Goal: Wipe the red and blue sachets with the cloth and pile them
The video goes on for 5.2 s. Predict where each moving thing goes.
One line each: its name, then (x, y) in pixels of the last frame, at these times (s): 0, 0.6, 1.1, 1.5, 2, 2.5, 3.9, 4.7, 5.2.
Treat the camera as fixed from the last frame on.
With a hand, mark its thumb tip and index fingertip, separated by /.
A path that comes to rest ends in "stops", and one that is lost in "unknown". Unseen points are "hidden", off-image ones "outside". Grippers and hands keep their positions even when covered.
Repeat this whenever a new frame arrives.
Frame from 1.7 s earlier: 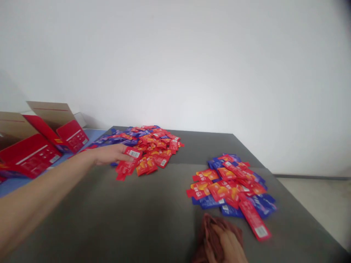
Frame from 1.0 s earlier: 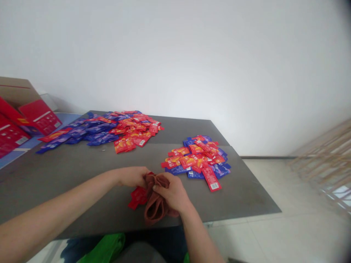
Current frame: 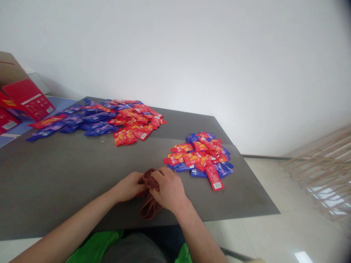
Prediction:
brown cloth: (151, 194) (149, 195) (146, 195) (174, 184) (176, 183) (158, 191) (170, 200) (156, 192) (178, 189)
red sachet: (143, 191) (149, 188) (154, 185) (158, 182) (159, 183) (152, 187) (153, 181) (147, 187) (160, 186)
left hand: (152, 187)/(148, 191) (152, 186)/(148, 193) (150, 188)/(147, 194) (151, 187)/(144, 194) (151, 186)/(144, 193) (152, 187)/(146, 194) (145, 176)/(141, 183) (150, 182)/(146, 187) (150, 182)/(145, 188)
right hand: (153, 185)/(155, 180) (155, 181)/(157, 178) (154, 183)/(155, 178) (177, 172)/(177, 169) (179, 172)/(179, 169) (162, 181)/(163, 178) (170, 189)/(170, 178) (160, 181)/(161, 177) (181, 177)/(181, 173)

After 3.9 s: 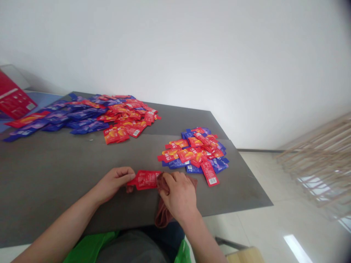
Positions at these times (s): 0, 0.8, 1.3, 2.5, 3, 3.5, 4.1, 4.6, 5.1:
brown cloth: (165, 199) (149, 191) (173, 186) (170, 188) (182, 201) (180, 201) (180, 201) (180, 201) (163, 200)
red sachet: (146, 180) (140, 186) (154, 185) (154, 184) (155, 188) (154, 187) (160, 185) (158, 171) (146, 175)
left hand: (137, 175)/(133, 183) (143, 181)/(139, 187) (143, 181)/(138, 187) (143, 182)/(138, 187) (138, 182)/(135, 185) (139, 191)/(141, 185) (155, 198)/(155, 190) (152, 176)/(147, 180) (139, 180)/(133, 186)
right hand: (164, 187)/(164, 176) (154, 180)/(155, 176) (176, 174)/(175, 170) (176, 178)/(176, 172) (188, 192)/(188, 185) (187, 192)/(188, 186) (188, 192)/(188, 186) (188, 193)/(188, 188) (169, 187)/(167, 181)

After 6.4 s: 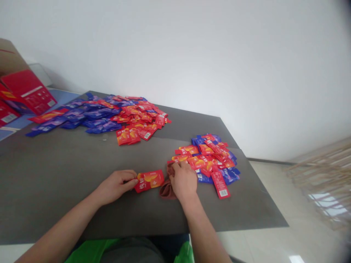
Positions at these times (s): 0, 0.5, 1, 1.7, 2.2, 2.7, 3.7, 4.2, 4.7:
brown cloth: (168, 186) (160, 187) (143, 192) (159, 184) (147, 189) (142, 192) (152, 184) (162, 184) (158, 185)
red sachet: (149, 180) (149, 179) (149, 178) (149, 178) (143, 180) (143, 179) (144, 177) (155, 173) (149, 175)
right hand: (173, 172)/(174, 169) (163, 176)/(163, 172) (142, 180)/(145, 176) (161, 174)/(163, 169) (150, 176)/(152, 173) (140, 178)/(144, 174) (154, 172)/(156, 167) (167, 172)/(168, 168) (154, 171)/(156, 169)

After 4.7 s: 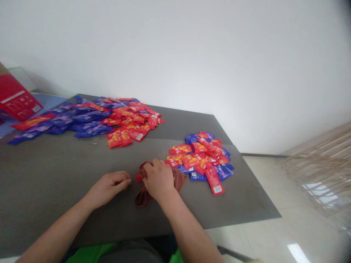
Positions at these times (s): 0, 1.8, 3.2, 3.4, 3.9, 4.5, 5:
brown cloth: (151, 187) (149, 184) (149, 183) (149, 183) (148, 183) (135, 192) (134, 192)
red sachet: (141, 177) (176, 159) stops
blue sachet: hidden hidden hidden (93, 130) (125, 170) (123, 174) (122, 174)
left hand: (133, 180)/(126, 191) (100, 160)/(95, 156) unknown
right hand: (146, 173)/(148, 170) (152, 173)/(151, 170) (152, 174)/(151, 171) (153, 173)/(152, 171) (152, 170)/(152, 165) (134, 180)/(137, 175) (133, 179)/(135, 175)

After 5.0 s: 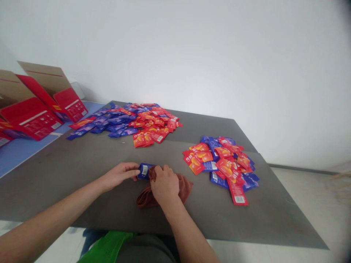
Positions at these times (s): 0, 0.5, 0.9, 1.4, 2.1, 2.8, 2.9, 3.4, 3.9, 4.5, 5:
brown cloth: (154, 188) (153, 189) (160, 185) (169, 178) (150, 178) (151, 183) (166, 182) (159, 183) (144, 184) (152, 181) (167, 179)
blue sachet: (145, 171) (145, 171) (147, 171) (152, 173) (142, 170) (144, 173) (152, 173) (149, 173) (147, 173) (144, 172) (151, 175)
left hand: (143, 173)/(143, 175) (147, 170)/(147, 173) (150, 170)/(147, 174) (148, 171)/(144, 177) stops
right hand: (154, 177)/(156, 173) (154, 177)/(156, 174) (159, 173)/(162, 170) (170, 165)/(173, 163) (153, 168)/(156, 164) (155, 173)/(157, 170) (168, 171)/(169, 168) (159, 173)/(160, 171) (146, 172)/(149, 168) (155, 169)/(158, 167) (169, 168)/(170, 165)

